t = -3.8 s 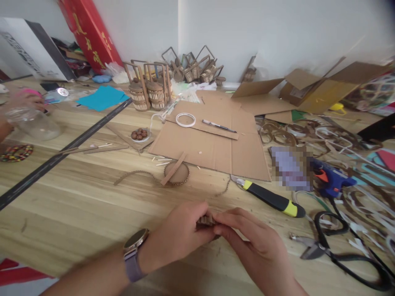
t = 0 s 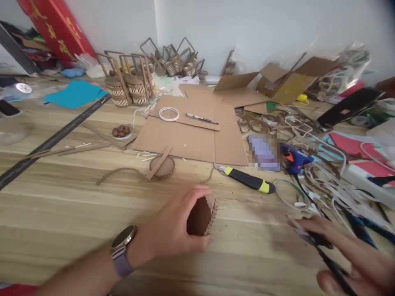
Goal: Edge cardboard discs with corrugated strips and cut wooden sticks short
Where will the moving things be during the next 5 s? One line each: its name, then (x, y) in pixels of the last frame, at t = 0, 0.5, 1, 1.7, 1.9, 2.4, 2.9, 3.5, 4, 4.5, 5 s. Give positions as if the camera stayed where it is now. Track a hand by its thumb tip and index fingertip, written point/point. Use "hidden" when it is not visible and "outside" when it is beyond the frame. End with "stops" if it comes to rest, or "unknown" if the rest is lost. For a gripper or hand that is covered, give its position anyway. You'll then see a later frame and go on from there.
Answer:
cardboard disc with corrugated rim: (200, 217) (201, 232) (204, 239) (205, 244) (205, 245) (205, 246) (206, 248) (207, 249) (206, 239) (205, 233) (206, 235)
black-handled scissors: (322, 251) (266, 250) (266, 252) (265, 255) (263, 255) (263, 256) (263, 257) (265, 259) (266, 256) (263, 223) (263, 223)
left hand: (208, 240)/(210, 193) (214, 270)/(223, 211) (213, 278)/(227, 216) (213, 284)/(229, 223) (214, 285)/(230, 223) (216, 286)/(230, 224) (216, 291)/(231, 227) (216, 293)/(233, 230) (214, 285)/(217, 202) (213, 264)/(219, 201) (214, 247)/(224, 210)
right hand: (308, 249)/(292, 226) (267, 267)/(245, 257) (260, 272)/(244, 258) (251, 284)/(238, 258) (249, 293)/(238, 258) outside/(237, 258) (251, 289)/(239, 258) outside/(240, 264) (244, 279)/(251, 267) (272, 230)/(262, 207) (216, 229)/(224, 243)

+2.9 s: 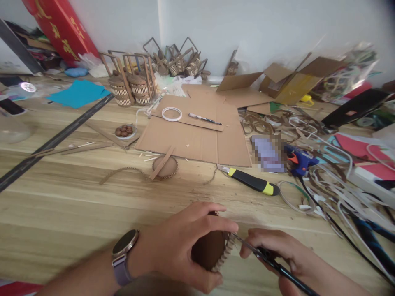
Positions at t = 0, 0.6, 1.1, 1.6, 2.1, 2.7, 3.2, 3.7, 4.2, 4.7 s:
cardboard disc with corrugated rim: (210, 250) (211, 252) (210, 241) (210, 235) (210, 237) (213, 231) (210, 224) (209, 221) (204, 215) (206, 224)
black-handled scissors: (270, 261) (272, 264) (272, 260) (268, 225) stops
left hand: (221, 294)/(237, 229) outside/(238, 233) (219, 288)/(221, 204) (217, 267)/(224, 203) (219, 250)/(229, 213) (214, 235)/(224, 213) (211, 226)/(220, 202) (204, 221)/(217, 198) (209, 222)/(215, 192) (213, 236)/(218, 197)
right hand: (256, 293)/(243, 261) outside/(245, 267) (249, 282)/(255, 270) (276, 233)/(266, 209) (221, 231)/(229, 246) (222, 234)/(225, 236) (218, 218)/(221, 225) (216, 215)/(219, 221) (229, 216)/(231, 227) (224, 223)/(233, 228)

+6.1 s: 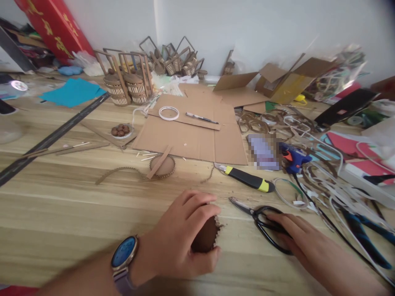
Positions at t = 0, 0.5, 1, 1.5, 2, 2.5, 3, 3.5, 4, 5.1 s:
cardboard disc with corrugated rim: (204, 234) (204, 235) (205, 239) (205, 240) (206, 241) (205, 243) (206, 243) (206, 244) stops
black-handled scissors: (262, 220) (278, 246) (259, 252) (256, 253) (257, 252) (256, 253) (257, 253) (261, 255) stops
left hand: (215, 249)/(224, 214) (215, 251)/(224, 215) (218, 258)/(226, 217) (217, 260)/(226, 218) (218, 262)/(228, 219) (218, 264)/(229, 221) (219, 267)/(229, 222) (221, 272)/(230, 223) (222, 270)/(231, 223) (219, 276)/(231, 225)
right hand: (276, 232)/(264, 216) (280, 265)/(255, 229) (244, 290)/(236, 250) (238, 291)/(231, 243) (239, 288)/(231, 239) (237, 279)/(230, 241) (238, 278)/(230, 242) (245, 272)/(235, 254) (244, 273)/(235, 254) (244, 289)/(233, 254)

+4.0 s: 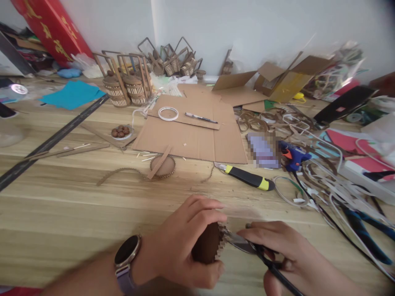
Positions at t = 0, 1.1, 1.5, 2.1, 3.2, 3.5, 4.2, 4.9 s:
cardboard disc with corrugated rim: (207, 244) (207, 245) (207, 246) (207, 244) (207, 247) (208, 243) (209, 243) (209, 236)
black-handled scissors: (262, 253) (261, 254) (259, 255) (260, 256) (263, 215) stops
left hand: (223, 268)/(232, 221) (221, 273)/(231, 223) (221, 276)/(231, 223) (221, 276)/(230, 218) (219, 260)/(230, 225) (222, 263)/(228, 232) (220, 256)/(225, 226) (221, 248)/(224, 219)
right hand: (245, 270)/(236, 252) (246, 287)/(234, 252) (245, 290)/(235, 255) (260, 278)/(237, 248) (220, 245)/(224, 252) (216, 251)/(218, 248) (234, 255)/(238, 264) (224, 245)/(225, 249)

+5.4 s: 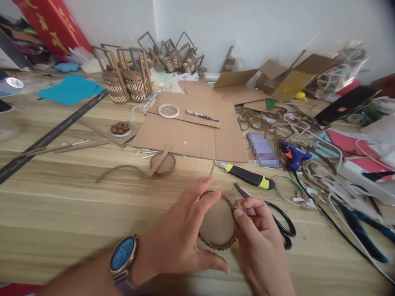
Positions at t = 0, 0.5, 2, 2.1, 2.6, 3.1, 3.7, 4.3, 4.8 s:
cardboard disc with corrugated rim: (217, 221) (216, 224) (199, 196) (191, 193) stops
black-handled scissors: (265, 214) (265, 214) (262, 210) (263, 212) (252, 226) (249, 236) (256, 246) (248, 252) (268, 235)
left hand: (232, 275)/(221, 195) (231, 269)/(224, 198) (208, 215)/(204, 182) (202, 209)/(198, 183) (209, 207)/(207, 196) (217, 226)/(210, 233) (209, 206)/(204, 222) (216, 220)/(208, 230) (210, 207)/(207, 224)
right hand: (237, 206)/(242, 209) (238, 212)/(240, 210) (258, 219)/(256, 213) (267, 220)/(264, 213) (261, 236)/(251, 217) (253, 249)/(237, 222) (246, 251)/(242, 226) (245, 261)/(236, 235) (265, 243)/(255, 220)

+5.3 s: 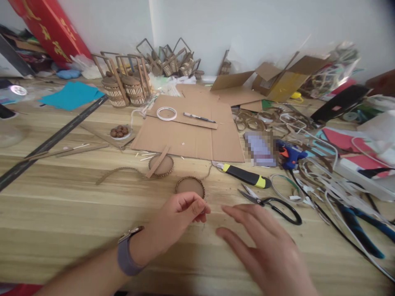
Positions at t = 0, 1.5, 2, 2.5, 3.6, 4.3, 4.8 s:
left hand: (209, 198)/(202, 217) (206, 209)/(207, 218) (203, 205)/(203, 211) (187, 180)/(187, 197) (209, 211)/(219, 206) (203, 206)/(207, 209) (191, 191)/(195, 190)

